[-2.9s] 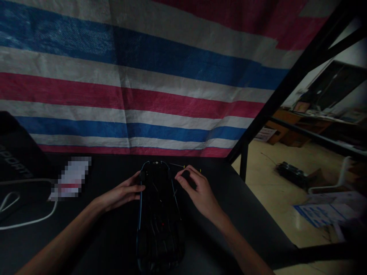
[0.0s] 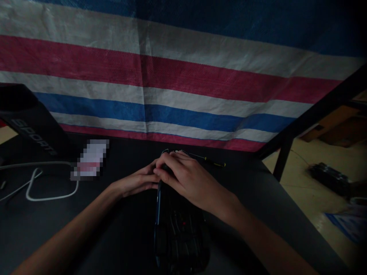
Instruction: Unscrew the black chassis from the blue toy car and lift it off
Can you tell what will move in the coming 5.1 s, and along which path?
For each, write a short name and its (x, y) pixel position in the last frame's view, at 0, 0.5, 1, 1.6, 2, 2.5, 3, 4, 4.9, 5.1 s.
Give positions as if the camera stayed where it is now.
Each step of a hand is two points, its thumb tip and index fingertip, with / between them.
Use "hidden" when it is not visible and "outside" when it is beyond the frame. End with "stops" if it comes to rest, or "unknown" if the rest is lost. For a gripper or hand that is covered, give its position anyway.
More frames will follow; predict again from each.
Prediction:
black-handled screwdriver: hidden (172, 172) (171, 176) (170, 181) (169, 184) (170, 179) (170, 181) (173, 196) (167, 172) (171, 185)
right hand: (155, 173)/(155, 173) (160, 176)/(161, 176) (159, 186)/(150, 178) (160, 183)/(158, 179) (160, 187)/(158, 182) (161, 182)/(158, 173) (162, 189)/(159, 179) (160, 195)/(151, 187) (165, 177)/(158, 173) (161, 182)/(158, 180)

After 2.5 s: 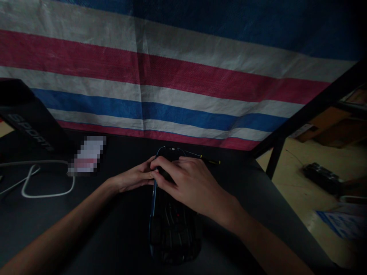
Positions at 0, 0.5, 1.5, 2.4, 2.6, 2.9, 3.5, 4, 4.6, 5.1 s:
black-handled screwdriver: (164, 174) (164, 176) (166, 190) (162, 168) (165, 180) (165, 177) (161, 180) (161, 180) (175, 160) (195, 165)
right hand: (155, 177)/(152, 169) (156, 184)/(153, 174) (153, 189)/(145, 182) (159, 172)/(153, 168) (155, 177)/(152, 175) (155, 177)/(152, 170) (154, 180)/(149, 177) (152, 181)/(146, 177) (156, 156)/(172, 161) (190, 145)/(194, 165)

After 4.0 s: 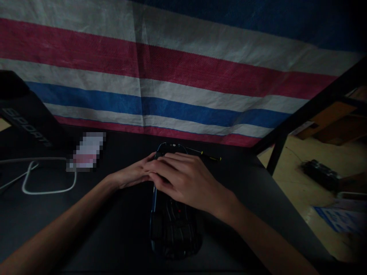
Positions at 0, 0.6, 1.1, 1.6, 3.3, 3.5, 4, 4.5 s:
blue toy car with black chassis: (174, 201) (173, 200) (171, 196) (169, 190) (172, 197) stops
black-handled screwdriver: (161, 176) (176, 156) (196, 161) (195, 165) (194, 174) stops
left hand: (159, 173)/(165, 156) (159, 169)/(164, 154) (158, 169)/(164, 153) (157, 159)/(161, 147) unknown
right hand: (153, 178)/(147, 173) (157, 152)/(172, 157) (191, 141)/(194, 161) (188, 162)/(192, 159) unknown

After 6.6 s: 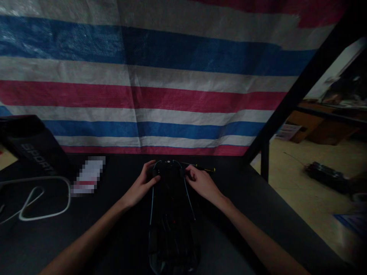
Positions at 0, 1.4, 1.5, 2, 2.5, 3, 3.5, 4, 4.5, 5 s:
black-handled screwdriver: (188, 175) (200, 173) (203, 174) (202, 177) (206, 180) (205, 178) (201, 184) (205, 177) (203, 175) (200, 175)
right hand: (184, 176)/(184, 175) (189, 170)/(188, 168) (193, 172)/(192, 168) (195, 175)/(187, 167) (198, 174)/(189, 168) (201, 178)/(194, 169) (187, 180)/(183, 172) (195, 176)/(199, 175) (198, 173)/(196, 172) (193, 178)/(195, 167)

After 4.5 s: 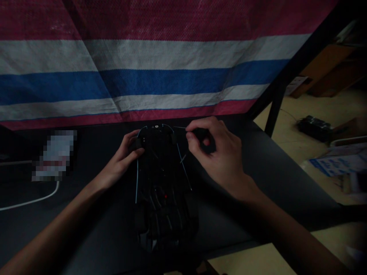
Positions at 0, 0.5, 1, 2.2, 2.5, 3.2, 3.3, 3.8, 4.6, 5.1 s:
black-handled screwdriver: (199, 138) (194, 139) (196, 142) (198, 143) (200, 145) (205, 144) (202, 144) (204, 145) (201, 146) (204, 145)
right hand: (191, 136)/(189, 135) (185, 144)/(186, 127) (185, 142)/(181, 131) (188, 144)/(186, 138) (190, 143)/(187, 138) (196, 145)/(185, 129) (192, 144)/(186, 136) (190, 144)/(190, 140) (191, 147)/(187, 143) (193, 143)/(192, 144)

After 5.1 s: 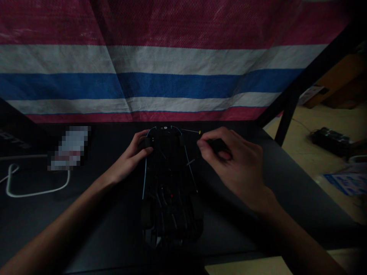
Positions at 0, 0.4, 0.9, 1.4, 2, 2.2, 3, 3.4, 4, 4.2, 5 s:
black-handled screwdriver: (213, 147) (214, 148) (216, 149) (216, 148) (217, 143) (216, 145) (215, 147) (209, 142) (204, 138) stops
right hand: (202, 144)/(202, 145) (205, 147)/(203, 147) (205, 144)/(201, 147) (207, 144)/(196, 142) (208, 142)/(200, 137) (205, 142)/(197, 139) (201, 149)/(193, 132) (200, 147)/(198, 133) (202, 148)/(202, 126) stops

